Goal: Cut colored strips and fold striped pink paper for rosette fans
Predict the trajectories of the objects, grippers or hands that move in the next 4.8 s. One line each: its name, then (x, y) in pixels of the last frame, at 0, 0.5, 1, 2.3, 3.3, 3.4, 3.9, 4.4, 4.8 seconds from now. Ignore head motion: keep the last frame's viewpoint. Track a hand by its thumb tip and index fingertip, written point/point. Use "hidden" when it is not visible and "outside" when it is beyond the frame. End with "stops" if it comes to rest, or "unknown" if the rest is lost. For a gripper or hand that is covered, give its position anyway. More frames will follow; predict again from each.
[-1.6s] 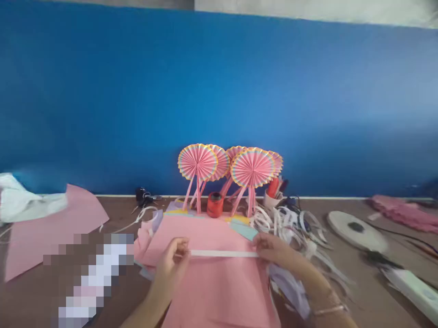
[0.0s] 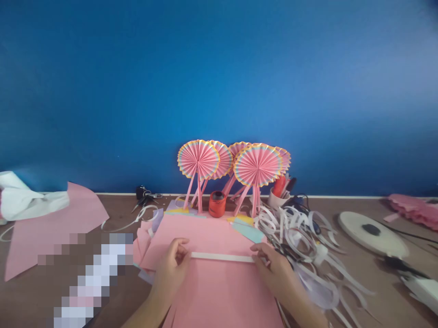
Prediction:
white double-sided tape strip: (222, 257) (223, 254) (223, 253) (220, 254) (222, 253) (222, 254) (225, 250) (237, 253) (230, 253)
left hand: (188, 251)/(188, 244) (188, 248)/(190, 240) (189, 248)/(190, 239) (188, 249)/(190, 240) (188, 250)/(189, 239) (185, 250)/(190, 239) (201, 252)/(206, 237) (231, 251)/(233, 258) (221, 256)/(219, 260)
right hand: (255, 255)/(251, 252) (256, 255)/(251, 250) (255, 256)/(249, 250) (256, 258)/(247, 250) (259, 257)/(255, 249) (261, 256)/(255, 248) (259, 250)/(250, 242) (253, 252)/(253, 235) (257, 247)/(259, 255)

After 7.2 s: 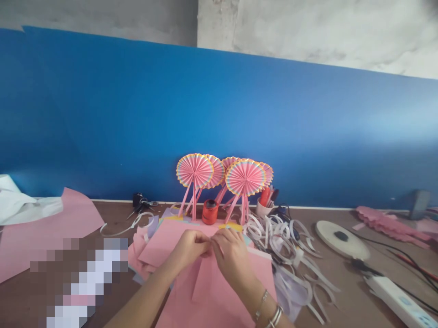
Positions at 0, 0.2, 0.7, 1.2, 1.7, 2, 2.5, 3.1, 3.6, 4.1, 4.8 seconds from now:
white double-sided tape strip: (259, 253) (257, 253) (255, 259) (256, 260) (253, 257) (253, 258) (271, 228) (275, 232) hidden hidden hidden
pink paper sheet: (226, 284) (224, 287) (225, 293) (227, 295) (226, 294) (227, 294) (218, 272) (214, 281) (213, 278) (213, 286) (213, 286)
light blue paper piece: (246, 240) (246, 240) (246, 240) (246, 240) (246, 240) (246, 240) (246, 240) (246, 240) (232, 235) (232, 233) (207, 233)
left hand: (215, 245)/(211, 250) (213, 245)/(210, 249) (213, 247)/(209, 252) (214, 248)/(210, 254) (214, 246)/(210, 252) (214, 246)/(211, 252) (185, 246)/(185, 244) (176, 264)/(181, 255) (186, 245)/(186, 245) (208, 242)/(206, 246) (208, 235)/(210, 234)
right hand: (215, 240)/(212, 247) (216, 241)/(212, 249) (217, 244)/(212, 251) (217, 243)/(211, 250) (217, 243)/(211, 251) (217, 245)/(213, 251) (294, 221)/(292, 221) (286, 228)/(297, 218) (243, 245)/(240, 243) (245, 240)/(242, 240) (272, 252)/(266, 246)

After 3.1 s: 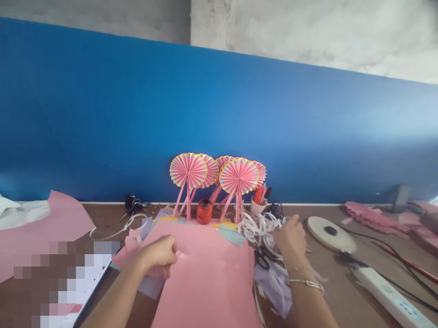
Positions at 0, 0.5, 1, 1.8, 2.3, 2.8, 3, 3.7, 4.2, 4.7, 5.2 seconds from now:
light blue paper piece: (231, 236) (225, 234) (225, 232) (199, 234) (193, 230) (199, 233) (206, 239) (200, 229) (186, 220) stops
black-handled scissors: (261, 257) hidden hidden (258, 253) (262, 252) (253, 239) (249, 232) (222, 232) (211, 245) stops
left hand: (170, 265)/(175, 256) (180, 246)/(180, 245) (202, 241)/(201, 245) (202, 235)/(204, 234) (199, 235)/(201, 229) (195, 240)/(198, 222) (198, 243)/(203, 223) (204, 230)/(204, 233) (189, 219)/(190, 211) (188, 219)/(188, 214) (187, 218)/(187, 214)
right hand: (279, 225)/(289, 215) (238, 243)/(234, 241) (239, 238)/(236, 239) (266, 248)/(260, 243) (271, 253)/(263, 249) unknown

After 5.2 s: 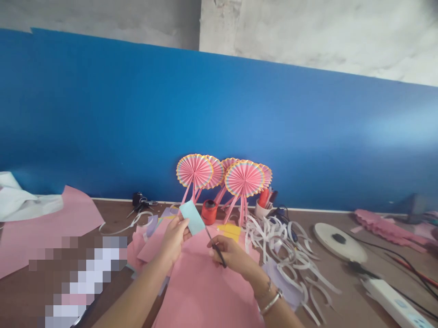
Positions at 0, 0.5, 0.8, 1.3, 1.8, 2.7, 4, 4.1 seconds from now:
light blue paper piece: (192, 218) (193, 219) (193, 219) (193, 219) (192, 218) (192, 218) (200, 224) (200, 224)
left hand: (192, 218)/(192, 214) (194, 219)/(194, 214) (195, 219)/(195, 214) (195, 219)/(194, 217) (193, 220)/(193, 218) (194, 219)/(193, 218) (199, 224)/(200, 224) (199, 224)/(200, 224)

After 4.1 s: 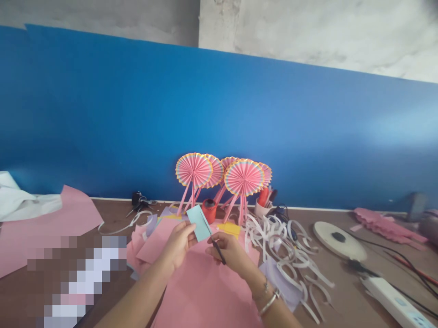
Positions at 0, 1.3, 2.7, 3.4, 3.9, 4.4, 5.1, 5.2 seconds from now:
left hand: (199, 224)/(199, 223) (206, 229)/(205, 229) (193, 223)/(191, 224) (192, 223)/(191, 224) (192, 222)/(192, 222) (192, 222)/(192, 222) (198, 227)/(198, 227) (198, 227)/(198, 227)

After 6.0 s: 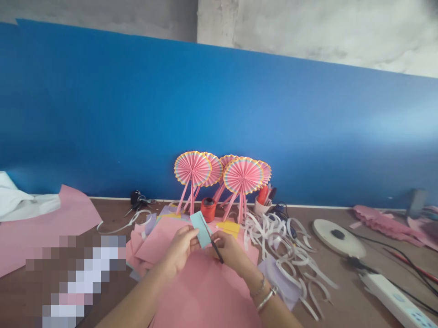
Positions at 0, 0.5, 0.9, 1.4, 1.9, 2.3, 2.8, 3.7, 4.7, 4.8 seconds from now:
light blue paper piece: (201, 230) (201, 230) (202, 232) (192, 223) (189, 221) (189, 220) (188, 220) (188, 220) (193, 223) (193, 223)
left hand: (204, 229)/(200, 231) (202, 230)/(202, 231) (202, 232)/(203, 233) (193, 224)/(193, 224) (190, 221)/(192, 220) (189, 221)/(192, 219) (190, 221)/(191, 220) (190, 220)/(190, 220) (194, 223)/(195, 224) (195, 223)/(195, 224)

